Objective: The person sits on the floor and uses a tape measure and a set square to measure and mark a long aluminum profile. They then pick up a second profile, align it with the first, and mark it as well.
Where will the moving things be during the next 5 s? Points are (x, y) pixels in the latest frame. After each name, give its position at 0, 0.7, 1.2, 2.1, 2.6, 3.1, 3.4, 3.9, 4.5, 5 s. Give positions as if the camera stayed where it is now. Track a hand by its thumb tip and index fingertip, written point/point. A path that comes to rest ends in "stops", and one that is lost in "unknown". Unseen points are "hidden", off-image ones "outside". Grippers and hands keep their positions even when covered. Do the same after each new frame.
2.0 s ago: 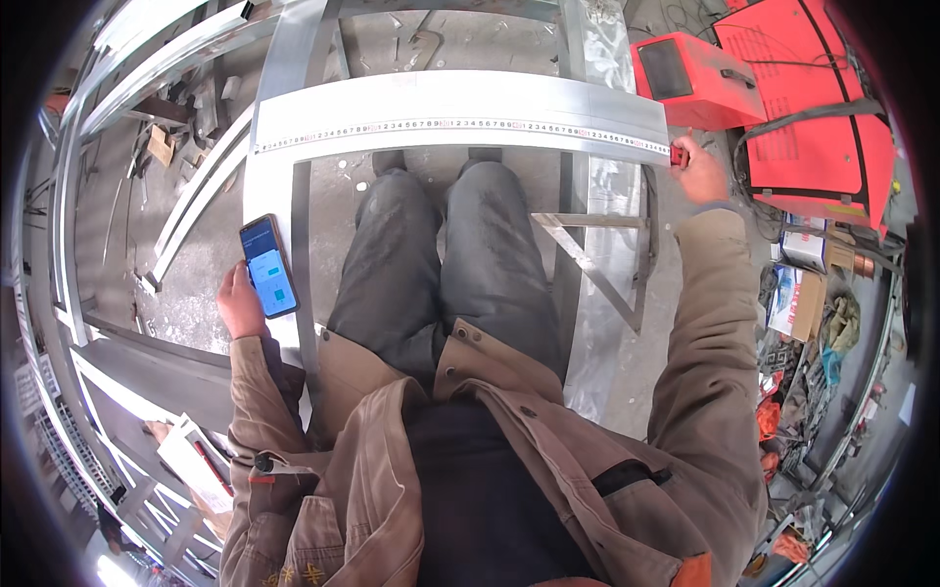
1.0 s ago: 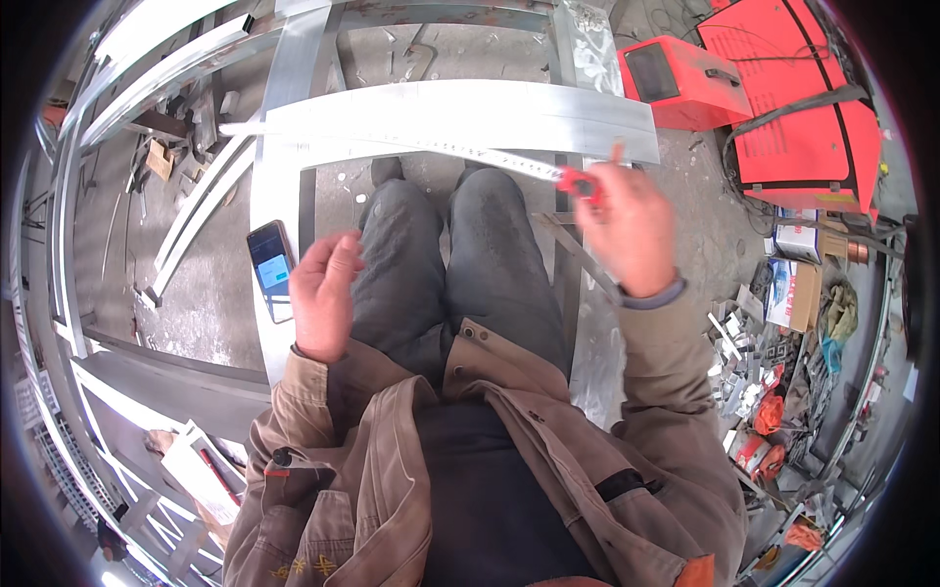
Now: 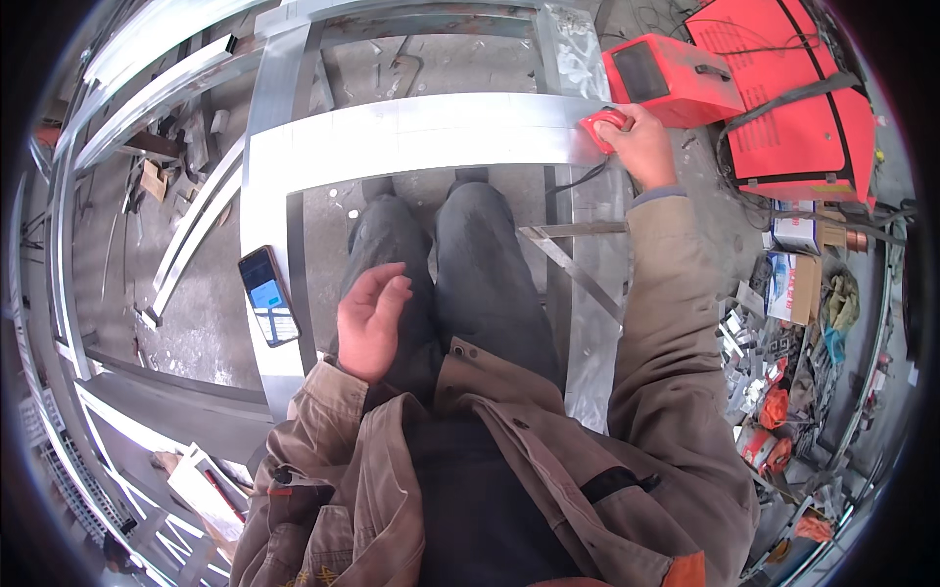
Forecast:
metal triangular set square: (593, 261) (596, 262) (573, 285) (455, 149) (453, 149) (466, 139) stops
red carpenter's pencil: hidden hidden (630, 243) (586, 213) (580, 212) (600, 187) (559, 119) (534, 104) (531, 108) (554, 200)
left hand: (401, 281)/(404, 267) (425, 291)/(425, 278) (488, 277)/(483, 233) (460, 194)/(471, 173) (461, 191)/(475, 170) (475, 190)/(469, 113) (477, 183)/(453, 91) stops
right hand: (597, 125)/(612, 113) (622, 259)/(633, 253) (605, 278)/(614, 266) (559, 205)/(559, 195) (555, 204)/(554, 195) (587, 170)/(567, 158) (552, 106)/(537, 105) (519, 93)/(517, 94) (520, 102)/(513, 109) (537, 189)/(531, 197)

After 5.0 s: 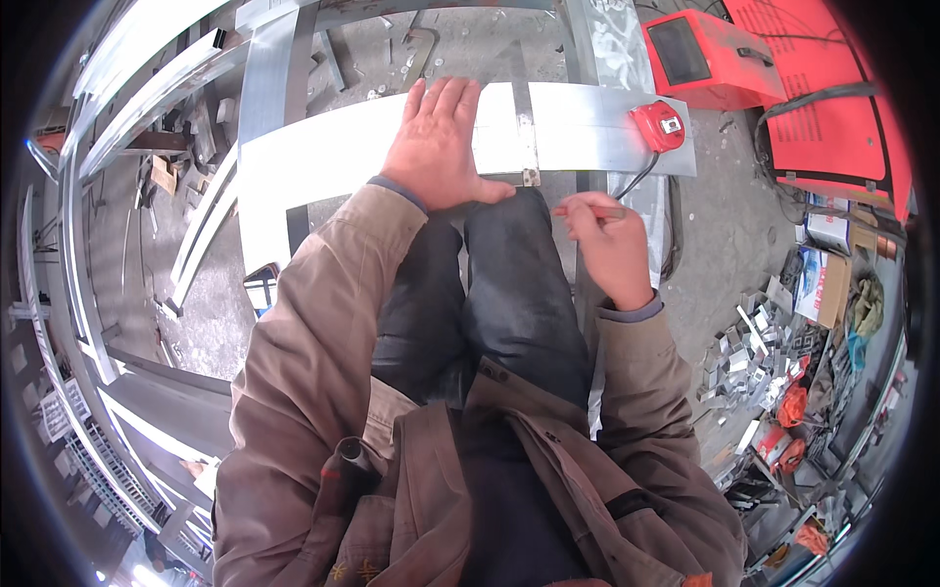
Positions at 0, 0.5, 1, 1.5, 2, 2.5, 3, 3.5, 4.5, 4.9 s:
red tape measure: (658, 126) (658, 126) (658, 126) (658, 126) (658, 126) (658, 126) (657, 125) (638, 269) stops
metal triangular set square: (493, 139) (490, 140) (491, 141) (491, 141) (490, 138) (478, 138) (488, 137) (592, 137) (599, 128) (596, 127)
red carpenter's pencil: (587, 211) (574, 104) (578, 113) (582, 143) (570, 167) (694, 216) (681, 235) (668, 252) stops
right hand: (568, 200)/(561, 206) (559, 100)/(555, 100) (561, 108)/(556, 108) (569, 135)/(563, 137) (560, 162)/(558, 167) (694, 198)/(684, 186) (632, 134)/(674, 110) (610, 277)/(654, 245) stops

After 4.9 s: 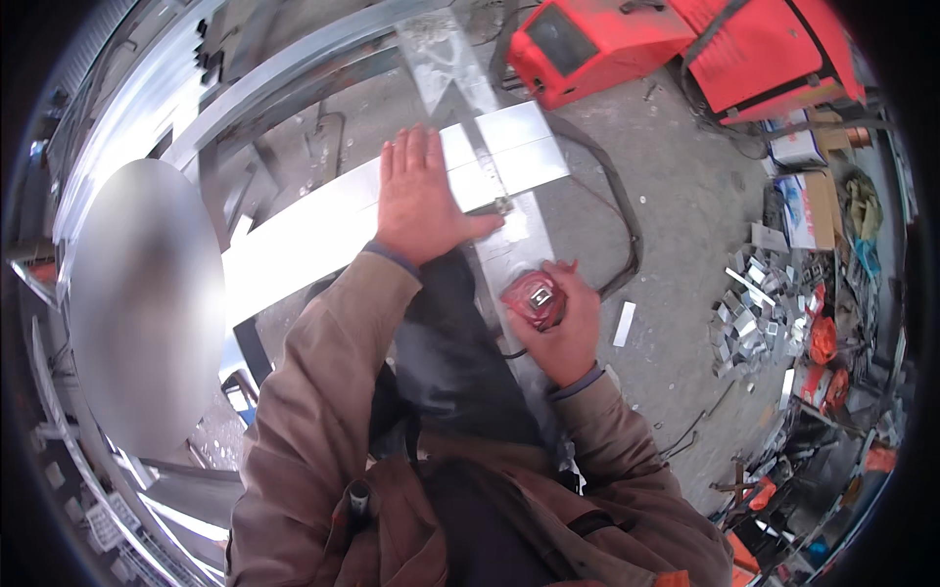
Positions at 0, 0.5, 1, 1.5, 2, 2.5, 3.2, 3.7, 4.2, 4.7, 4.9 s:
red tape measure: (535, 299) (477, 329) (347, 369) (282, 287) (300, 270) (299, 269) (305, 273) (393, 346) (443, 349) (461, 324) (473, 325)
red carpenter's pencil: (571, 270) (521, 310) (373, 347) (290, 258) (291, 243) (289, 242) (262, 257) (400, 307) (443, 300) (468, 284) (548, 245)
left hand: (497, 218)/(439, 128) (458, 326)/(471, 329) (343, 359)/(355, 356) (207, 321)/(218, 323) (222, 311)/(230, 313) (222, 311)/(231, 312) (216, 315)/(225, 315) (332, 337)/(325, 324) (429, 327)/(413, 285) (445, 309)/(470, 282) (499, 284)/(479, 280)
right hand: (521, 312)/(556, 268) (466, 342)/(495, 282) (369, 373)/(352, 351) (307, 282)/(281, 271) (311, 271)/(288, 258) (311, 271)/(288, 255) (290, 293)/(270, 284) (381, 368)/(380, 334) (433, 341)/(425, 321) (456, 327)/(453, 304) (515, 273)/(517, 259)

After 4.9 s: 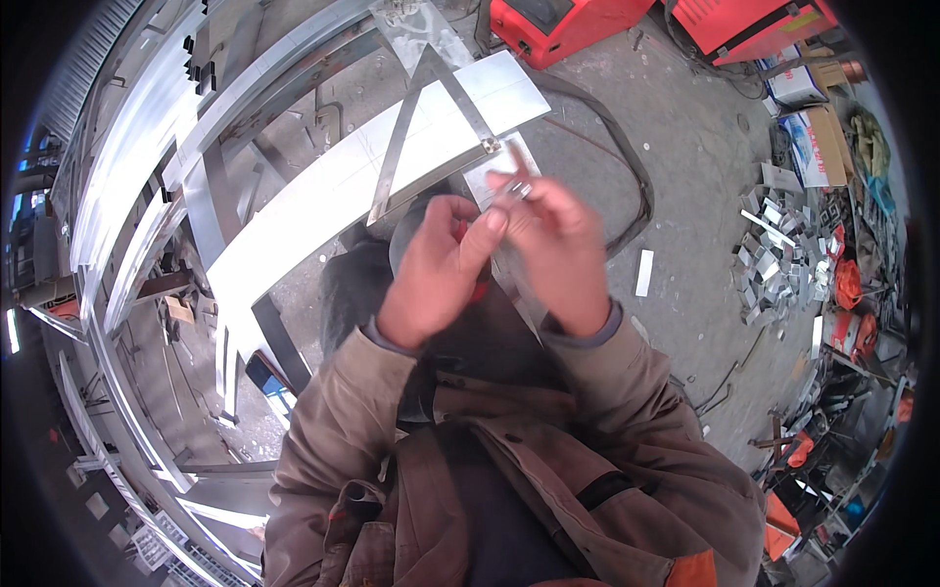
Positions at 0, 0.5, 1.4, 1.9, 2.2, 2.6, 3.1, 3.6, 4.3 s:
red tape measure: (470, 264) (384, 230) (378, 230) (448, 203) (406, 280) (362, 369) (329, 444) hidden hidden
red carpenter's pencil: (524, 169) (550, 133) (577, 95) (526, 142) (484, 183) (384, 282) (493, 192) (549, 145) (532, 144)
left hand: (482, 212)/(470, 220) (395, 199)/(387, 208) (379, 208)/(377, 221) (434, 222)/(424, 219) (424, 278)/(416, 271) (310, 408)/(308, 410) (301, 430)/(288, 434) (431, 224)/(381, 175) (464, 183)/(404, 112)
right hand: (497, 200)/(498, 188) (551, 99)/(563, 113) (545, 107)/(552, 111) (618, 102)/(613, 98) (492, 213)/(486, 205) (385, 323)/(366, 287) (477, 206)/(472, 190) (519, 158)/(530, 138) (510, 154)/(515, 136)

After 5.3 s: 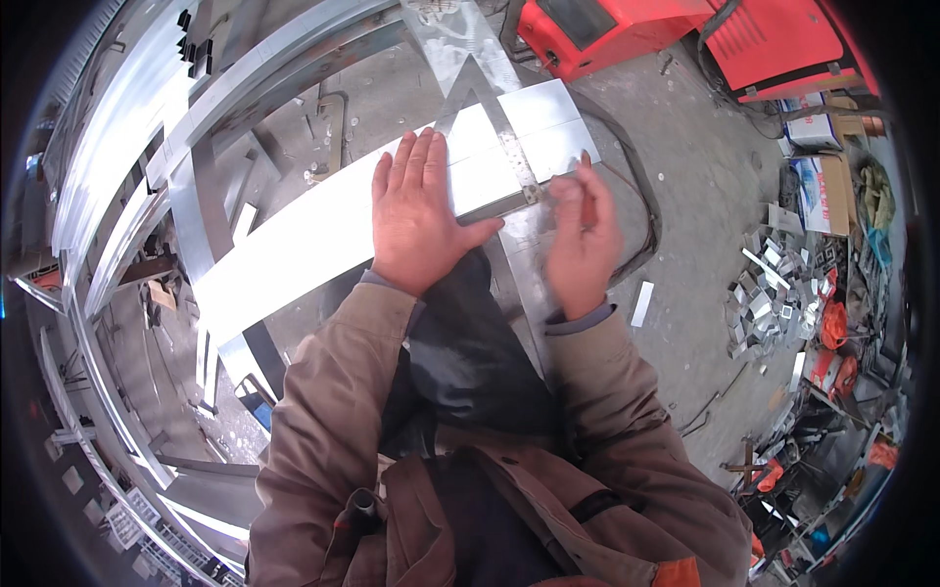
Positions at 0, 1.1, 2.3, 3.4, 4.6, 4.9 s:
red carpenter's pencil: (587, 188) (543, 100) (614, 197) (604, 162) (550, 88) (552, 90)
left hand: (488, 221)/(436, 134) (491, 221)/(438, 136) (503, 212)/(449, 129) (508, 211)/(454, 127) unknown
right hand: (564, 186)/(565, 166) (532, 91)/(527, 101) (623, 187)/(603, 185) (610, 154)/(592, 153) (540, 79)/(539, 79) (544, 79)/(540, 79)

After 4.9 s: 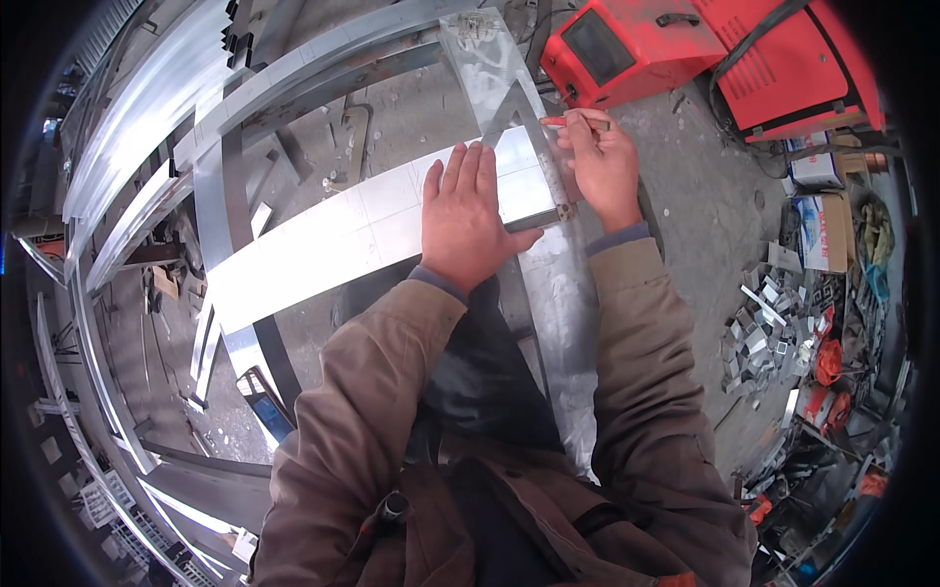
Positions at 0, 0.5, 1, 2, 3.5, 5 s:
metal triangular set square: (513, 176) (508, 177) (508, 177) (512, 177) (424, 364) (430, 367)
red carpenter's pencil: (574, 123) (581, 145) (589, 164) (566, 106) (602, 180) (591, 132)
left hand: (530, 232)/(485, 149) (526, 230)/(485, 150) (526, 228)/(484, 148) (529, 230)/(485, 147) (368, 359)/(375, 379) (377, 358)/(376, 375)
right hand: (568, 113)/(564, 112) (576, 142)/(570, 149) (581, 157)/(576, 168) (557, 103)/(557, 119) (585, 173)/(585, 177) (579, 131)/(577, 134)

